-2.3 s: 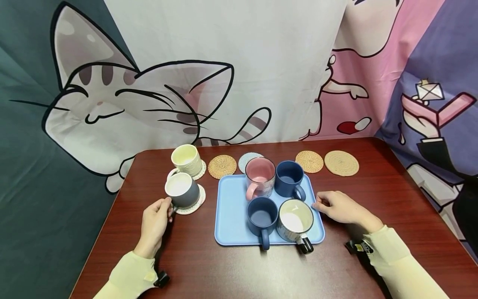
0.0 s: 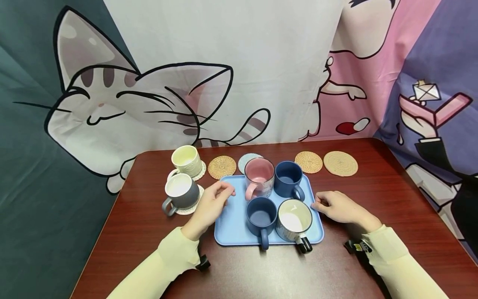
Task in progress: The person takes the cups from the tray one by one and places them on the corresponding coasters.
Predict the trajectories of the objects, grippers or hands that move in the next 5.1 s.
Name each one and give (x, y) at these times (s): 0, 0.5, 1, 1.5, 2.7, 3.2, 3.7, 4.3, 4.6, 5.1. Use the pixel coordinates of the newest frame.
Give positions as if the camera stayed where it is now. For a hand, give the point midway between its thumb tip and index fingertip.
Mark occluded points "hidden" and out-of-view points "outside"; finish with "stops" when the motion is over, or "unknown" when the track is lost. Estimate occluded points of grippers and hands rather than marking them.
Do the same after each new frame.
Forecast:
pink patterned mug: (259, 178) (259, 178) (258, 177) (255, 176) (254, 177) (241, 166) (226, 157) (220, 156) stops
left hand: (232, 190) (251, 194) (250, 192) (242, 190) (238, 189) (229, 177) (219, 169) (214, 166) stops

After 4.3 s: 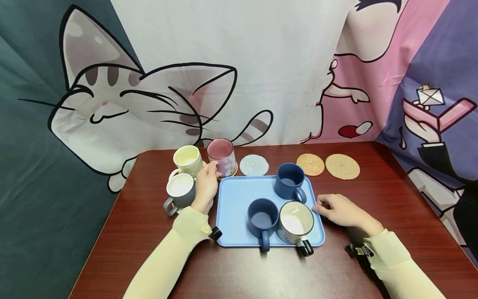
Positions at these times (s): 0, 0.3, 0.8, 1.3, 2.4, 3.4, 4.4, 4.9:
left hand: (215, 166) (215, 167) (213, 168) (213, 168) (209, 165) (237, 211) (270, 248) (267, 246)

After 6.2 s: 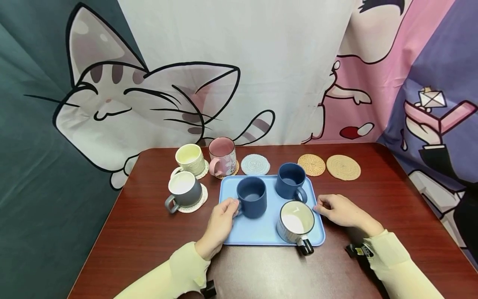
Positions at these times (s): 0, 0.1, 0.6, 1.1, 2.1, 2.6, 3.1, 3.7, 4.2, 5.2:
slate blue mug: (252, 197) (252, 191) (255, 163) (254, 156) stops
left hand: (237, 207) (238, 201) (243, 175) (245, 166) (246, 168) (239, 177) (232, 193) (219, 207) (217, 211) (216, 214)
right hand: (320, 211) (320, 211) (320, 211) (320, 211) (320, 211) (320, 211) (320, 211) (320, 211) (319, 212) (310, 196)

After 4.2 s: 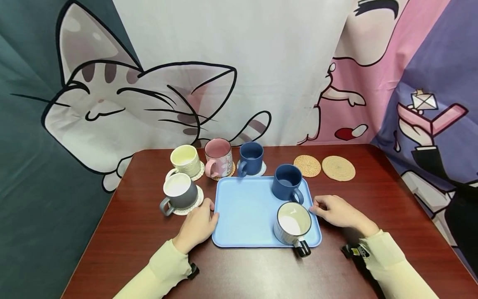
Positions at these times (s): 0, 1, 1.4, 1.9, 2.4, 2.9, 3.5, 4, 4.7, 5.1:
dark blue mug: (287, 181) (287, 181) (287, 181) (287, 181) (288, 181) (288, 181) (300, 166) (311, 155) stops
right hand: (316, 212) (306, 197) (298, 198) (299, 198) (303, 195) (304, 194) (315, 177) (324, 165) stops

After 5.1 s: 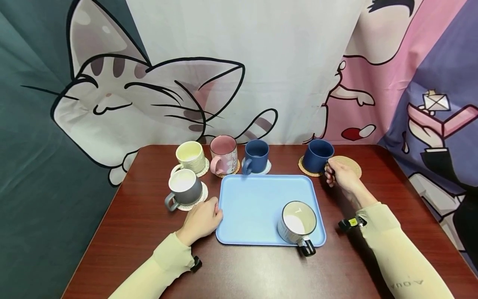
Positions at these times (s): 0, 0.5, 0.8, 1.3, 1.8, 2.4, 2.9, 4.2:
white mug with black rim and handle: (297, 223) (297, 223) (297, 223) (297, 223) (297, 223) (297, 223) (297, 223) (312, 205)
right hand: (330, 167) (329, 166) (328, 166) (329, 165) (336, 167) (329, 195) (314, 236) (334, 231)

